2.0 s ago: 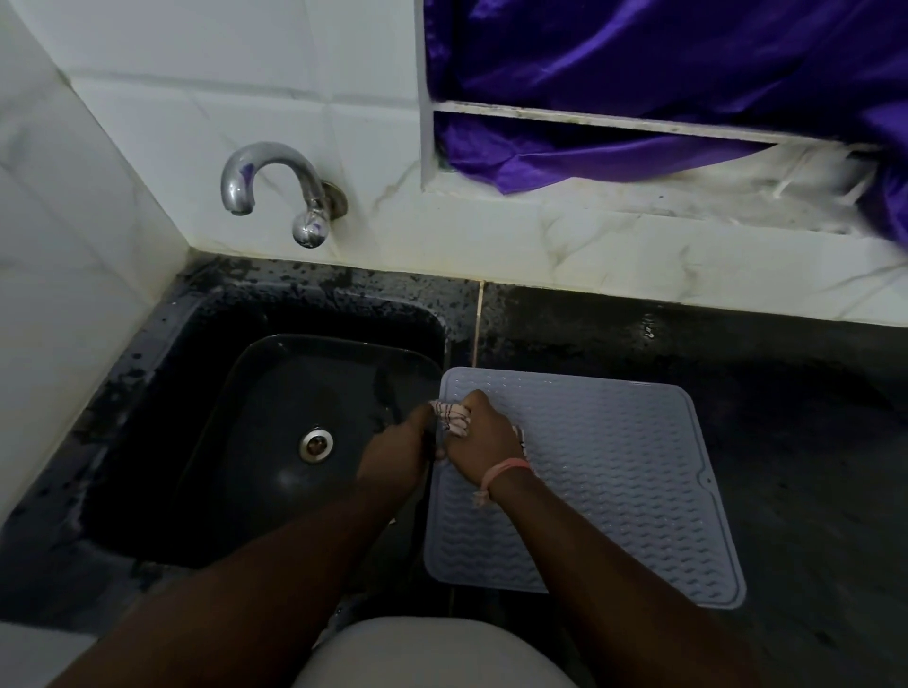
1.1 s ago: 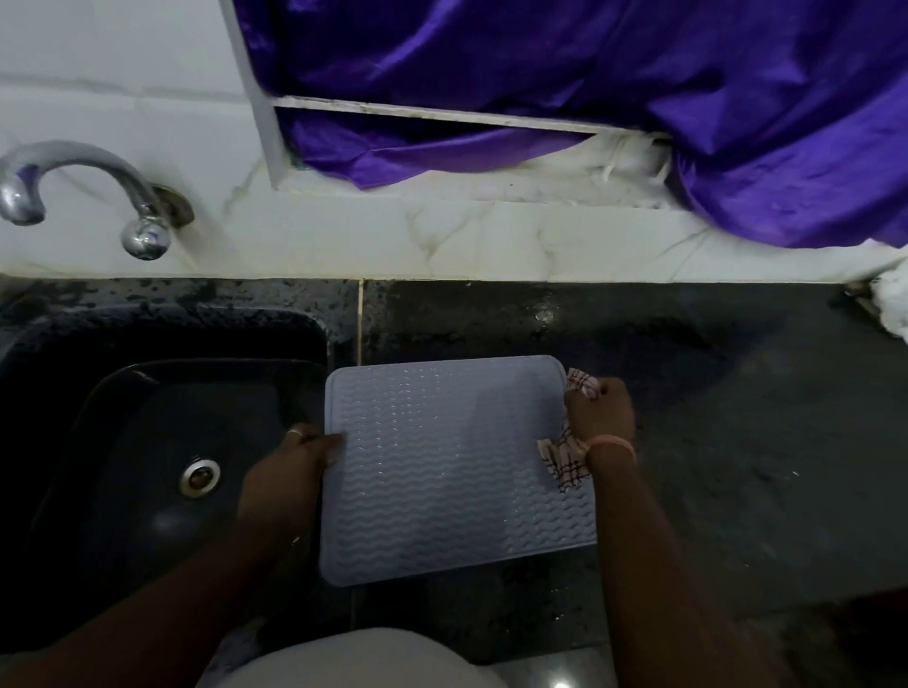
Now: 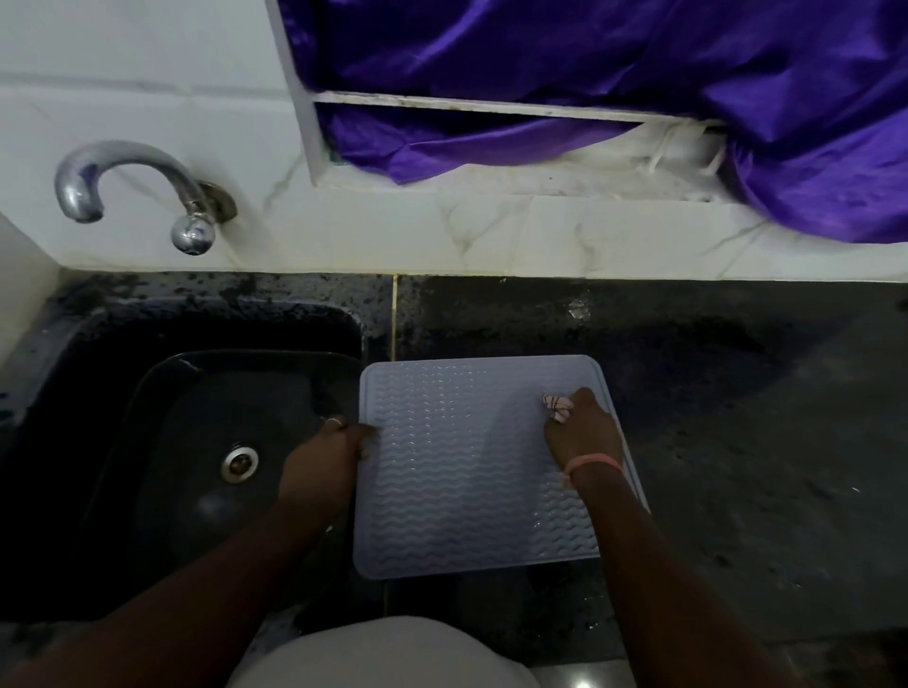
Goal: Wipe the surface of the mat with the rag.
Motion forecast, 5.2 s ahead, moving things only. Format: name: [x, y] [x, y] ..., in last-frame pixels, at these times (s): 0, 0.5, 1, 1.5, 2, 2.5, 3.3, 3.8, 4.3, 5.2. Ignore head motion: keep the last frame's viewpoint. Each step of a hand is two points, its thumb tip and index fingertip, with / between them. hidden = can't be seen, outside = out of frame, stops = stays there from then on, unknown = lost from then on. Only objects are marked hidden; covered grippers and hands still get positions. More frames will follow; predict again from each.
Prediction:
checkered rag: [560, 410] [504, 413] [452, 417] [390, 419] [435, 436] [619, 449] [562, 411] [590, 411] [530, 422] [373, 434]
left hand: [366, 453]/[373, 440] [367, 448]/[377, 433] [367, 449]/[377, 431] [372, 446]/[376, 435] [363, 453]/[373, 440] [371, 447]/[371, 449] [369, 445]/[361, 459] [368, 449]/[367, 447] [364, 447]/[366, 447] [355, 457]/[367, 432]
right hand: [554, 418]/[566, 409] [496, 425]/[506, 417] [448, 428]/[454, 420] [385, 428]/[393, 421] [420, 409]/[420, 402] [623, 393]/[633, 395] [558, 421]/[570, 413] [590, 415]/[604, 409] [526, 434]/[534, 428] [364, 447]/[378, 432]

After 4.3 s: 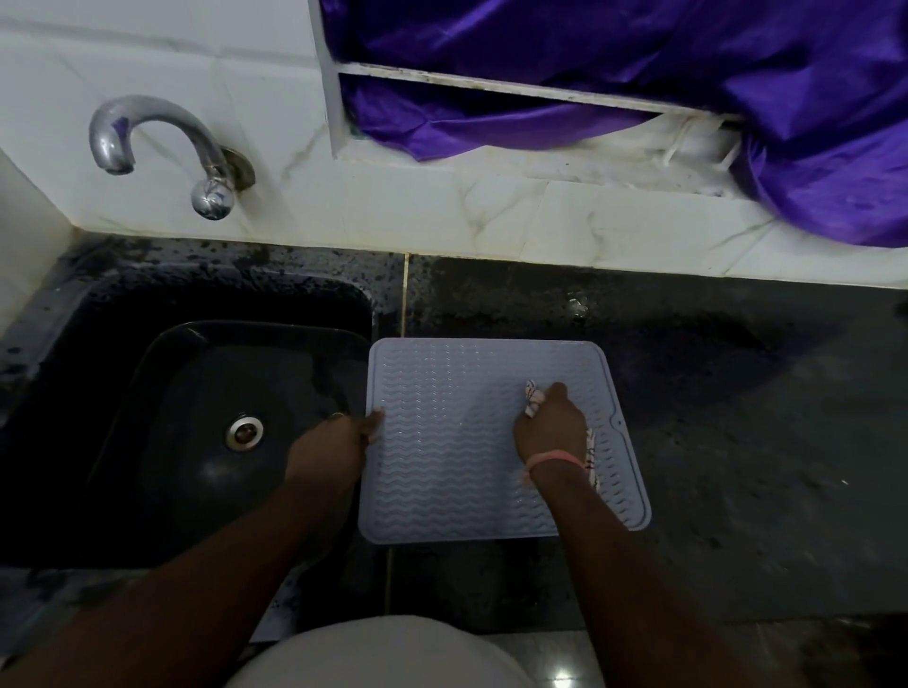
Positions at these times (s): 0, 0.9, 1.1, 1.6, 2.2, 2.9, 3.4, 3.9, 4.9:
checkered rag: [536, 401] [383, 404] [407, 431] [616, 438] [533, 400] [413, 423] [637, 383] [556, 402] [402, 436]
left hand: [374, 417]/[374, 419] [365, 426]/[377, 403] [361, 429]/[374, 412] [378, 434]/[383, 425] [377, 442]/[388, 417] [374, 443]/[383, 415] [377, 450]/[386, 420] [383, 431]/[384, 432] [373, 445]/[382, 432]
right hand: [532, 413]/[540, 407] [374, 417]/[388, 403] [392, 416]/[399, 402] [627, 410]/[642, 400] [535, 412]/[534, 400] [405, 403]/[411, 393] [625, 394]/[631, 392] [554, 413]/[559, 403] [395, 410]/[395, 409]

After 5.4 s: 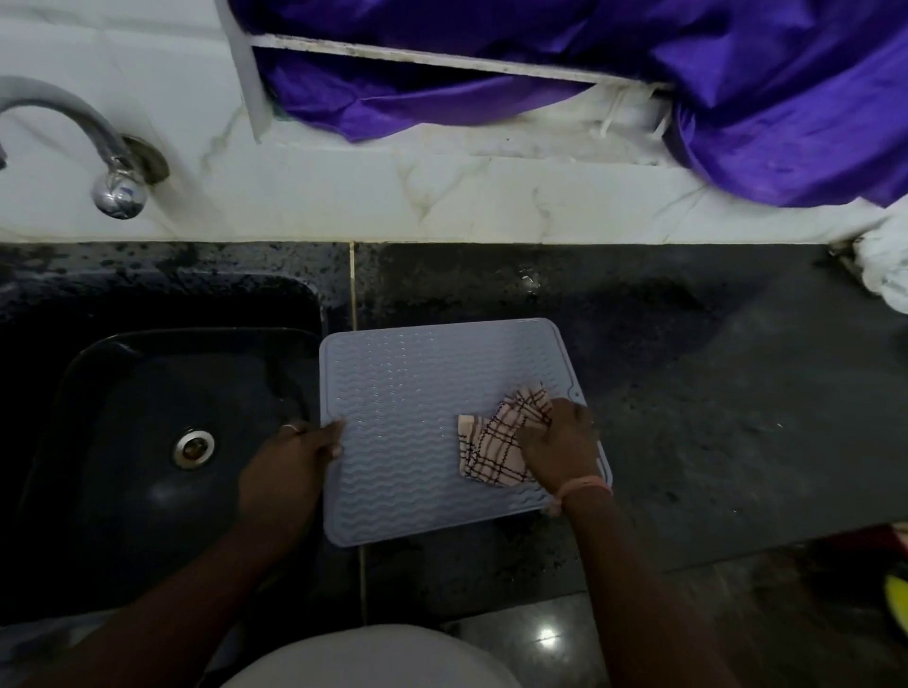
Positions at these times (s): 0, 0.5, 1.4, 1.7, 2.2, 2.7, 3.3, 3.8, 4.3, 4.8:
checkered rag: [502, 438] [480, 448] [533, 438] [524, 439] [458, 437] [336, 474] [407, 445] [548, 440] [583, 415] [545, 439]
left hand: [335, 432]/[339, 431] [336, 442]/[343, 429] [333, 450]/[342, 442] [335, 448]/[343, 445] [332, 445]/[341, 441] [318, 453]/[326, 434] [316, 462]/[331, 435] [331, 469]/[330, 440] [334, 471]/[331, 443] [339, 463]/[339, 444]
right hand: [516, 427]/[538, 412] [472, 450]/[481, 438] [552, 404]/[561, 408] [526, 405]/[542, 416] [457, 403]/[464, 418] [336, 427]/[347, 453] [396, 413]/[385, 426] [541, 426]/[596, 426] [584, 414]/[596, 413] [556, 407]/[567, 410]

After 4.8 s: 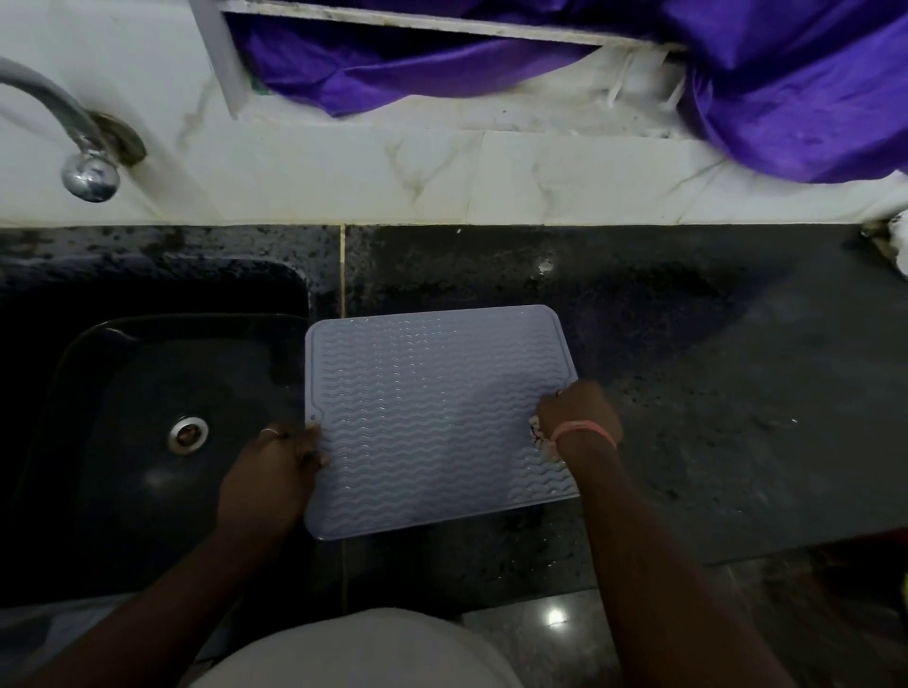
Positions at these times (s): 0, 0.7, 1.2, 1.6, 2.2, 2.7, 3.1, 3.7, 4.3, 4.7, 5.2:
checkered rag: [539, 433] [398, 461] [316, 468] [365, 463] [551, 443] [498, 453] [416, 469] [476, 462] [413, 468] [374, 476] [334, 484]
left hand: [322, 456]/[323, 435] [313, 460]/[320, 428] [300, 463]/[304, 427] [299, 462]/[307, 426] [300, 459]/[312, 430] [303, 453]/[315, 432] [298, 455]/[314, 428] [296, 455]/[310, 428] [294, 450]/[311, 438] [297, 454]/[309, 424] [303, 467]/[301, 427]
right hand: [551, 399]/[563, 402] [403, 422]/[413, 436] [310, 432]/[330, 442] [352, 430]/[351, 431] [568, 416]/[575, 422] [508, 422]/[512, 438] [421, 432]/[431, 445] [487, 424]/[481, 441] [422, 436]/[427, 445] [382, 440]/[387, 462] [347, 442]/[345, 467]

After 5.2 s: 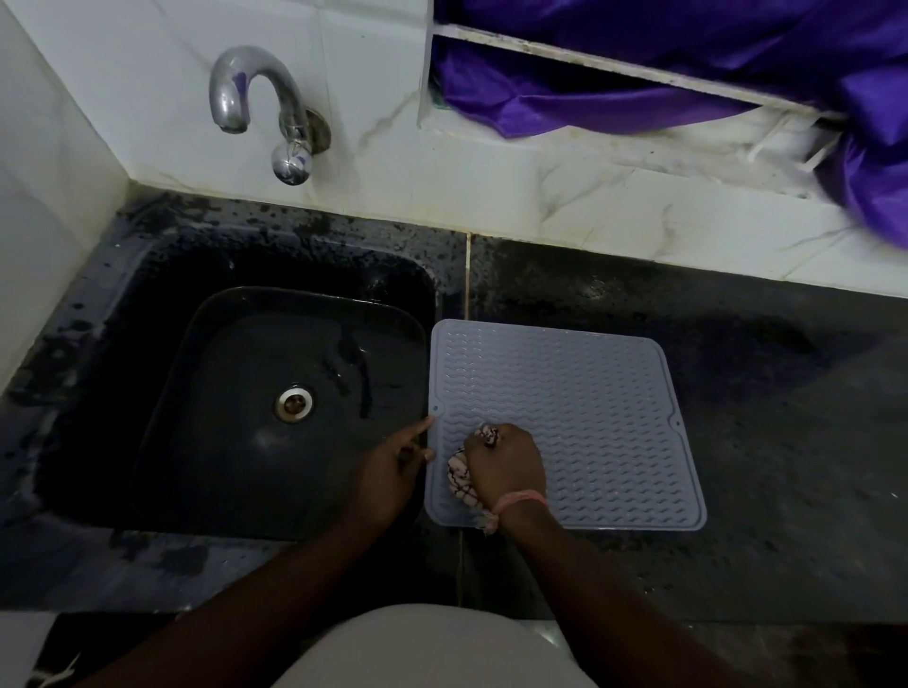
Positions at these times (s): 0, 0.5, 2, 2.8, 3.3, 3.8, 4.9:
checkered rag: [464, 475] [419, 475] [518, 459] [493, 476] [659, 483] [631, 485] [448, 457]
left hand: [429, 454]/[430, 417] [408, 464]/[407, 419] [412, 458]/[422, 434] [415, 451]/[438, 426] [433, 477]/[445, 447] [428, 468]/[444, 442] [420, 482]/[446, 439]
right hand: [477, 438]/[478, 462] [433, 435]/[430, 454] [520, 422]/[514, 442] [498, 435]/[499, 454] [679, 455]/[680, 470] [648, 454]/[648, 467] [443, 451]/[452, 452]

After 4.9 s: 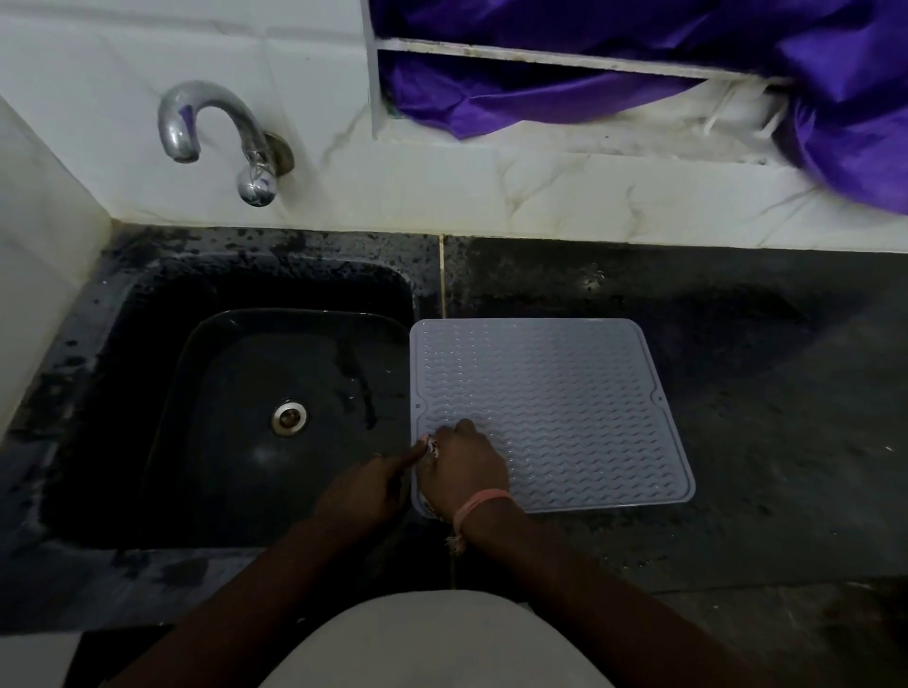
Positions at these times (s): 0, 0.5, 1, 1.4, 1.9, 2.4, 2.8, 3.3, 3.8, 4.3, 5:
checkered rag: [431, 451] [458, 479] [641, 484] [632, 487] [579, 470] [492, 452] [423, 461] [583, 494] [639, 490] [542, 498] [444, 467]
left hand: [406, 478]/[429, 435] [406, 490]/[423, 439] [411, 491]/[433, 443] [411, 499]/[432, 443] [414, 492]/[432, 443] [404, 507]/[433, 447] [396, 510]/[408, 501] [408, 494]/[431, 455] [417, 487]/[433, 452] [411, 489]/[431, 449] [407, 493]/[422, 452]
right hand: [425, 446]/[436, 446] [441, 449]/[433, 443] [660, 453]/[660, 467] [647, 452]/[647, 462] [580, 454]/[588, 451] [484, 452]/[498, 448] [420, 458]/[430, 455] [589, 452]/[587, 471] [657, 448]/[657, 465] [553, 458]/[558, 465] [435, 469]/[447, 464]

